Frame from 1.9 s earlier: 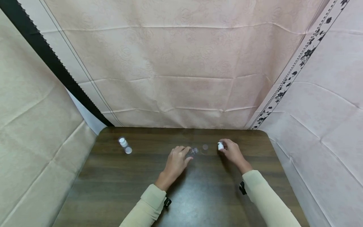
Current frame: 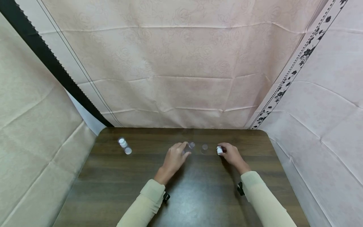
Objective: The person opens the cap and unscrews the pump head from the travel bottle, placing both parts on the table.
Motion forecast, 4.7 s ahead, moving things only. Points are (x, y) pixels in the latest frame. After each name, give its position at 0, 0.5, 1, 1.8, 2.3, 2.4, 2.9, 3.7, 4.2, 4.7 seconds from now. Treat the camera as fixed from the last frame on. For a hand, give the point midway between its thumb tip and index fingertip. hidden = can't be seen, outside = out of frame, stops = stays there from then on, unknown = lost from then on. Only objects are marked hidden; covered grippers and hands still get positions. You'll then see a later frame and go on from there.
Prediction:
left hand: (188, 148) (187, 141) (190, 141) (188, 143) (189, 144) (188, 144) (183, 143) (167, 142) (154, 147) (139, 150)
right hand: (217, 149) (221, 148) (220, 147) (218, 150) (219, 151) (219, 151) (216, 147) (196, 149) (186, 154) (178, 159)

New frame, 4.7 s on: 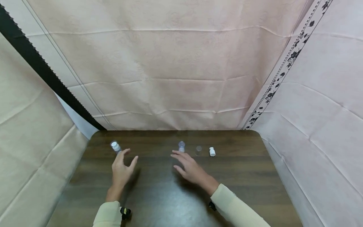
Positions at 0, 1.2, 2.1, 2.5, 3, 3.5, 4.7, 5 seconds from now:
clear travel bottle: (119, 151) (119, 152) (118, 151) (119, 152) (126, 151) (133, 153) (162, 151) (170, 152)
white pump head: (115, 146) (116, 146) (115, 146) (116, 147) (126, 145) (135, 146) (171, 148) (178, 150)
clear plastic cap: (114, 144) (114, 143) (114, 143) (115, 144) (126, 142) (136, 143) (175, 146) (182, 150)
left hand: (132, 153) (114, 150) (120, 150) (120, 150) (127, 150) (136, 149) (164, 150) (170, 152)
right hand: (171, 161) (156, 160) unknown

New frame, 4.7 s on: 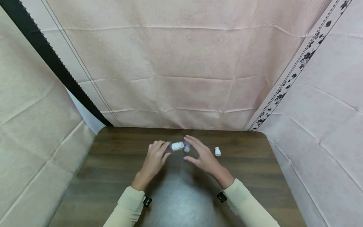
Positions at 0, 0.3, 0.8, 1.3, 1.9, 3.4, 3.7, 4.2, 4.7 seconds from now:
clear travel bottle: (168, 149) (176, 150) (184, 155) (189, 156) (186, 158) (176, 152) stops
white pump head: (177, 146) (184, 149) (192, 154) (196, 156) (194, 156) (184, 150) stops
clear plastic cap: (181, 145) (188, 149) (197, 154) (201, 156) (203, 156) (207, 157) hidden hidden hidden
left hand: (170, 148) (176, 151) (183, 154) (187, 156) (186, 157) (177, 152) stops
right hand: (183, 148) (184, 149) (188, 154) (192, 156) (196, 157) (204, 158) (201, 162) (200, 166) (200, 167)

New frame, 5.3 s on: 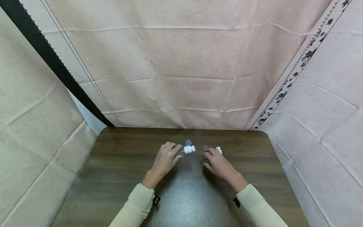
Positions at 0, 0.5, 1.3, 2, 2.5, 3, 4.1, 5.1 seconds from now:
clear travel bottle: (180, 152) (186, 153) (196, 153) (198, 153) (199, 153) (198, 155) stops
white pump head: (189, 149) (195, 152) (204, 152) (207, 152) (208, 152) stops
left hand: (182, 152) (186, 152) (193, 150) (195, 148) (197, 151) (198, 156) stops
right hand: (201, 159) (202, 151) (199, 148) (201, 150) (202, 152) (202, 155) (205, 149) (204, 154)

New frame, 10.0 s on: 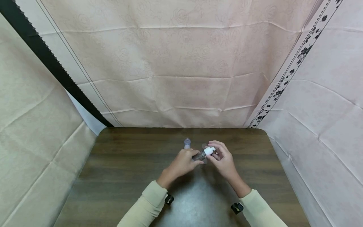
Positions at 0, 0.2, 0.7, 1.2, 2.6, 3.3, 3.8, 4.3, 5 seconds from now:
clear travel bottle: (199, 156) (197, 155) (192, 154) (188, 154) (185, 154) stops
white pump head: (209, 151) (212, 148) (218, 145) (221, 145) (220, 159) (220, 161) stops
left hand: (201, 160) (199, 159) (194, 155) (190, 154) (187, 154) stops
right hand: (207, 151) (210, 148) (216, 144) (220, 144) (217, 158) (217, 162) (215, 162) (216, 162) (220, 155)

